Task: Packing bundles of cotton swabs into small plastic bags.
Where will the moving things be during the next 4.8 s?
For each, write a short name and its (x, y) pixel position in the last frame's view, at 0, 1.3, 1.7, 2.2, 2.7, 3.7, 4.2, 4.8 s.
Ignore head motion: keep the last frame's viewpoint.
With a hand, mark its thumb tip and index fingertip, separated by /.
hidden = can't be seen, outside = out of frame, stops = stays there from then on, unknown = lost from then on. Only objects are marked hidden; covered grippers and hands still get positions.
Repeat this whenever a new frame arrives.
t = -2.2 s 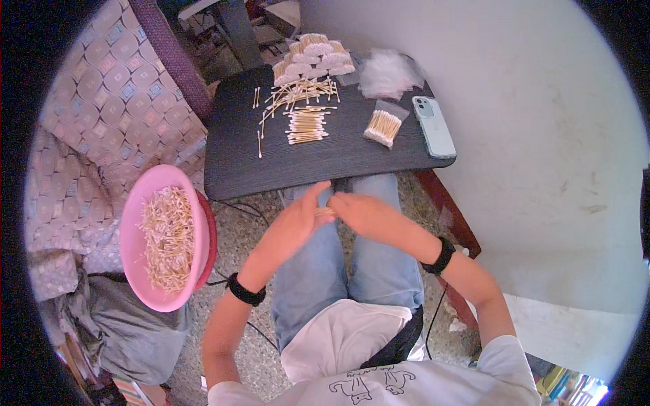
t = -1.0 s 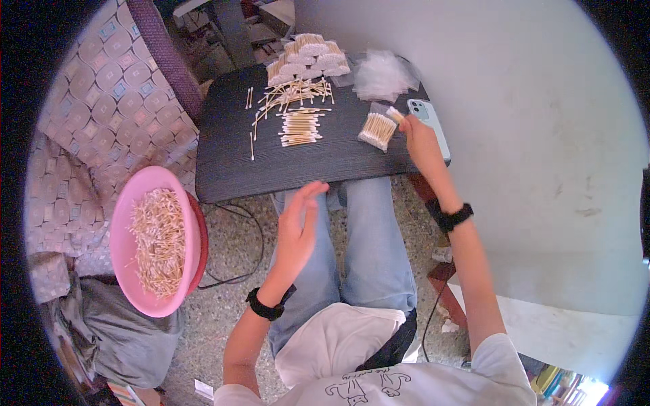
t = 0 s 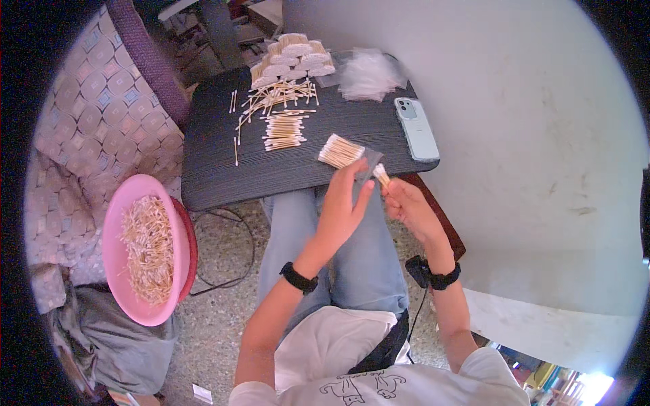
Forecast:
small bunch of cotton swabs: (383, 178) (375, 191) (369, 183) (364, 186) (359, 176) (360, 183) hidden hidden
left hand: (371, 184)/(370, 164) (354, 183)/(350, 179) (352, 185)/(347, 183) (354, 184)/(351, 178) (354, 184)/(349, 167) (357, 186)/(352, 184) (355, 189)/(354, 173) (339, 172)/(345, 156)
right hand: (389, 186)/(383, 195) (378, 198)/(375, 212) (376, 191)/(374, 200) (370, 192)/(370, 198) (363, 183)/(364, 188) (363, 187)/(361, 195) (356, 182)/(355, 190) (363, 184)/(367, 177)

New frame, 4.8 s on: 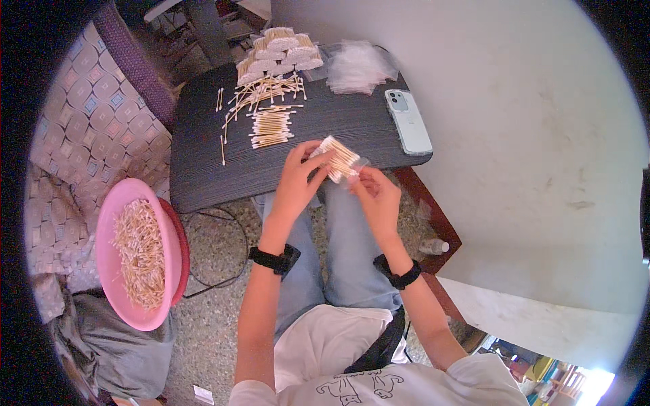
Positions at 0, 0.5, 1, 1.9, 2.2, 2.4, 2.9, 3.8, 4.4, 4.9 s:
left hand: (327, 168)/(332, 152) (328, 169)/(329, 155) (329, 170)/(332, 155) (327, 168)/(331, 153) (328, 167)/(331, 154) (327, 167)/(332, 153) (329, 167)/(332, 154) (327, 166)/(331, 153) (326, 166)/(330, 152) (329, 171)/(317, 139)
right hand: (351, 179)/(356, 172) (357, 177)/(354, 173) (358, 178)/(355, 174) (355, 181)/(352, 174) (352, 178)/(351, 174) (353, 177)/(353, 172) (352, 179)/(355, 176) (352, 175)/(356, 173) (355, 171)/(352, 178) (364, 166)/(352, 169)

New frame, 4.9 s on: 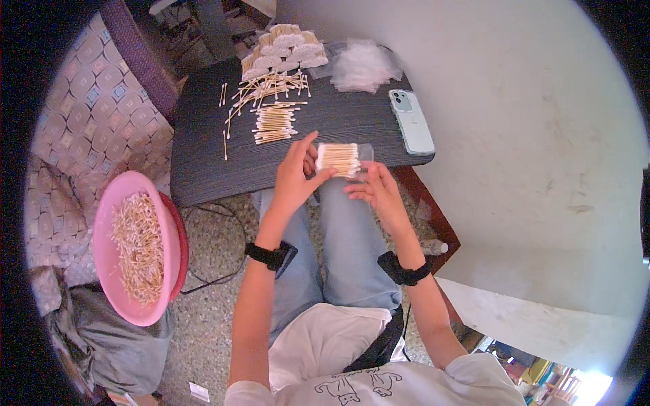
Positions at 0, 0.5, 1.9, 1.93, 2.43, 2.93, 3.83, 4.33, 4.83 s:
small clear zip bag of cotton swabs: (341, 159) (334, 159) (338, 156) (338, 156) (343, 168) (345, 174) (342, 145) (336, 166) (327, 185)
left hand: (333, 168)/(322, 136) (345, 171)/(332, 147) (330, 149)/(335, 148) (329, 150)/(335, 146) (335, 170)/(335, 161) (338, 174)/(338, 160) (340, 135)/(344, 130) (325, 136)/(326, 141) (311, 163)/(314, 155)
right hand: (368, 165)/(356, 167) (349, 159)/(352, 147) (334, 159)/(338, 144) (334, 161)/(339, 145) (349, 161)/(350, 154) (347, 176)/(348, 159) (352, 134)/(345, 130) (352, 135)/(348, 139) (348, 166)/(348, 161)

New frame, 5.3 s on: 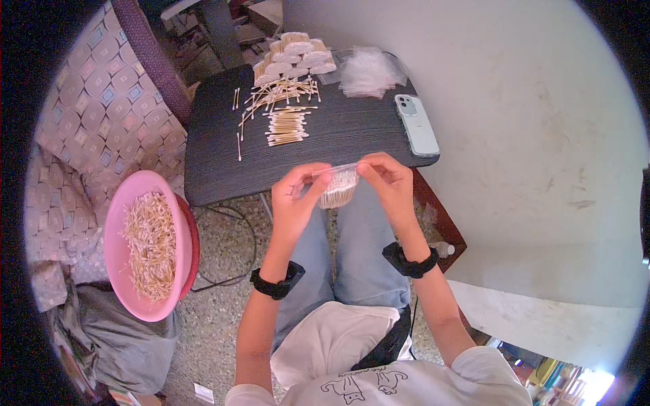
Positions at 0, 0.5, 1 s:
small clear zip bag of cotton swabs: (338, 187) (336, 200) (339, 209)
left hand: (323, 174)/(325, 166) (322, 179)/(323, 173) (334, 187)/(333, 180)
right hand: (359, 171)/(359, 166) (355, 178)/(355, 170) (352, 187)/(353, 178)

